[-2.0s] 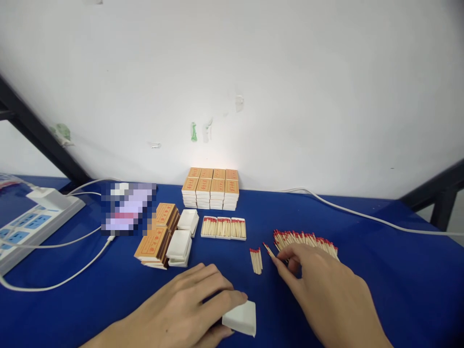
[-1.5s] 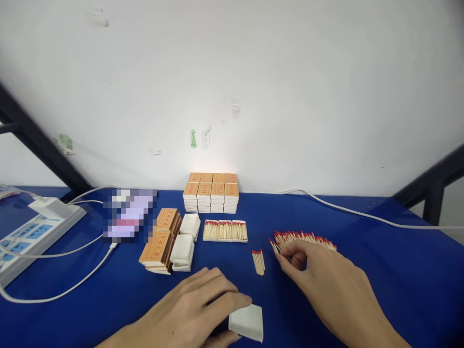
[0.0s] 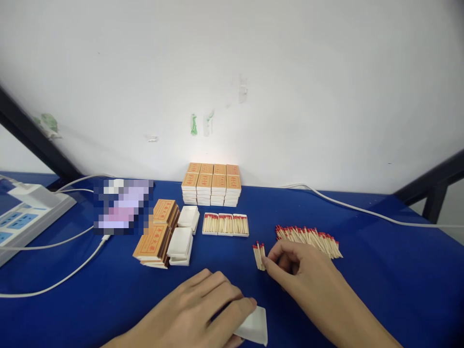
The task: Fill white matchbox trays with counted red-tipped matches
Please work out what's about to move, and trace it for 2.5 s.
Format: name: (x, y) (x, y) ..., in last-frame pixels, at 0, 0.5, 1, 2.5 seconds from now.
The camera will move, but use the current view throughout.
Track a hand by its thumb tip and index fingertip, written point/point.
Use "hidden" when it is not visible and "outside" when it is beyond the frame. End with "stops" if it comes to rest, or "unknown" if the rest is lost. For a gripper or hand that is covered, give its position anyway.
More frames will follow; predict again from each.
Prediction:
left hand: (238, 321)/(254, 305) (232, 328)/(254, 309) (237, 326)/(252, 306) (237, 327)/(253, 306)
right hand: (266, 255)/(271, 274) (271, 251)/(280, 270) (273, 247)/(264, 245) (270, 243)/(261, 242)

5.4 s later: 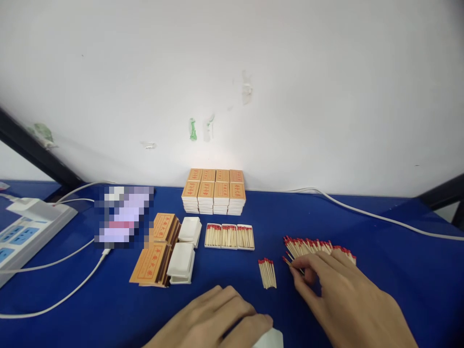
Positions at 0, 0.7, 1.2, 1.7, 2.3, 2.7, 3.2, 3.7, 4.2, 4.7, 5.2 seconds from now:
empty white matchbox tray: (269, 339) (269, 339) (254, 347) (252, 338) (255, 347) stops
red-tipped match: (289, 264) (283, 257) (286, 251) (277, 262) (276, 267) (277, 266) (279, 264) (280, 262) (275, 267) (274, 270) (274, 271)
right hand: (299, 264)/(295, 272) (287, 260)/(286, 266) (288, 254)/(281, 251) (276, 262)/(274, 268) (275, 268)/(272, 249) (273, 266)/(272, 254) (275, 261)/(275, 253) (277, 265)/(281, 274) (270, 264)/(279, 284) stops

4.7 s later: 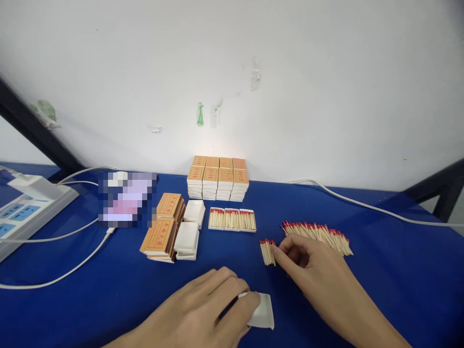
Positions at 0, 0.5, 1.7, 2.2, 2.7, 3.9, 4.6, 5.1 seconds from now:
red-tipped match: hidden hidden hidden hidden (287, 238) (269, 247) (273, 252) (273, 252)
right hand: (272, 245)/(280, 266) (271, 245)/(280, 266) (273, 238)/(286, 263) (293, 238)/(290, 241) (293, 240)/(295, 249) (265, 238)/(278, 258) (278, 234)/(288, 251) (271, 238)/(274, 249)

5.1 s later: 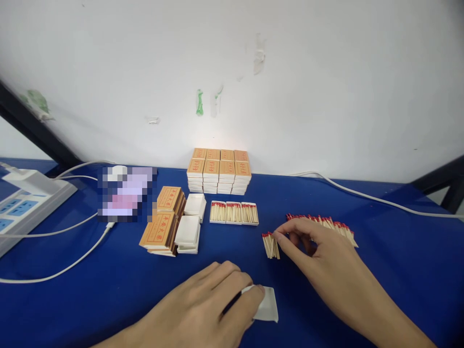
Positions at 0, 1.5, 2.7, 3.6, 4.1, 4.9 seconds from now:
red-tipped match: hidden hidden hidden hidden (293, 231) (281, 237)
right hand: (274, 231)/(277, 242) (269, 239)/(271, 229) (273, 236)/(281, 253) (296, 229)/(296, 231) (299, 230)/(298, 238) (284, 234)/(288, 245)

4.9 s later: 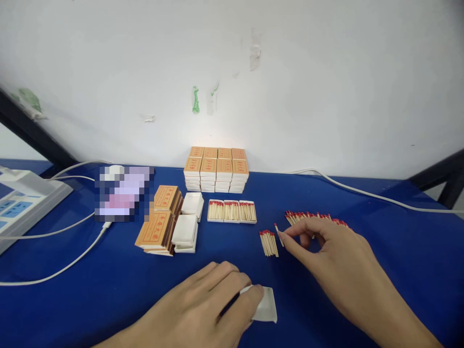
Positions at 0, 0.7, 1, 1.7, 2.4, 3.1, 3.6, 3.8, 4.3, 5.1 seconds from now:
red-tipped match: hidden hidden (292, 226) (281, 229) (272, 237) hidden hidden hidden hidden hidden
red-tipped match: hidden hidden hidden hidden hidden (240, 250) (240, 250) (235, 247) (276, 235) (284, 232)
left hand: (239, 304)/(257, 296) (235, 303)/(257, 297) (238, 306)/(258, 298) (237, 303)/(258, 294) (237, 308)/(259, 299) (239, 308)/(258, 301) (250, 316)/(263, 310) (247, 318)/(264, 306) (245, 317)/(262, 309) (243, 314)/(260, 305)
right hand: (281, 231)/(286, 242) (295, 222)/(295, 226) (299, 225)/(297, 234) (283, 230)/(292, 240) (269, 238)/(283, 255) (267, 235)/(269, 246) (254, 244)/(260, 259) (240, 245)/(247, 255) (273, 229)/(282, 244) (284, 218)/(292, 232)

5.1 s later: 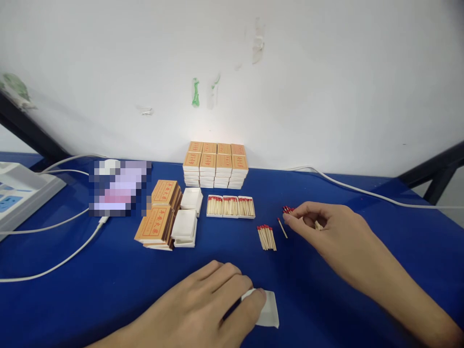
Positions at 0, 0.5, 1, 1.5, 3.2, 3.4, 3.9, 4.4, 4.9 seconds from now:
red-tipped match: (282, 227) (277, 231) (270, 235) (274, 238) hidden hidden hidden hidden hidden
right hand: (282, 213)/(290, 227) (277, 226)/(284, 240) (267, 228)/(281, 246) (290, 216)/(292, 222) (278, 230)/(291, 245) (274, 233)/(287, 250) (274, 234)/(286, 254) (273, 231)/(282, 248) (286, 222)/(293, 239)

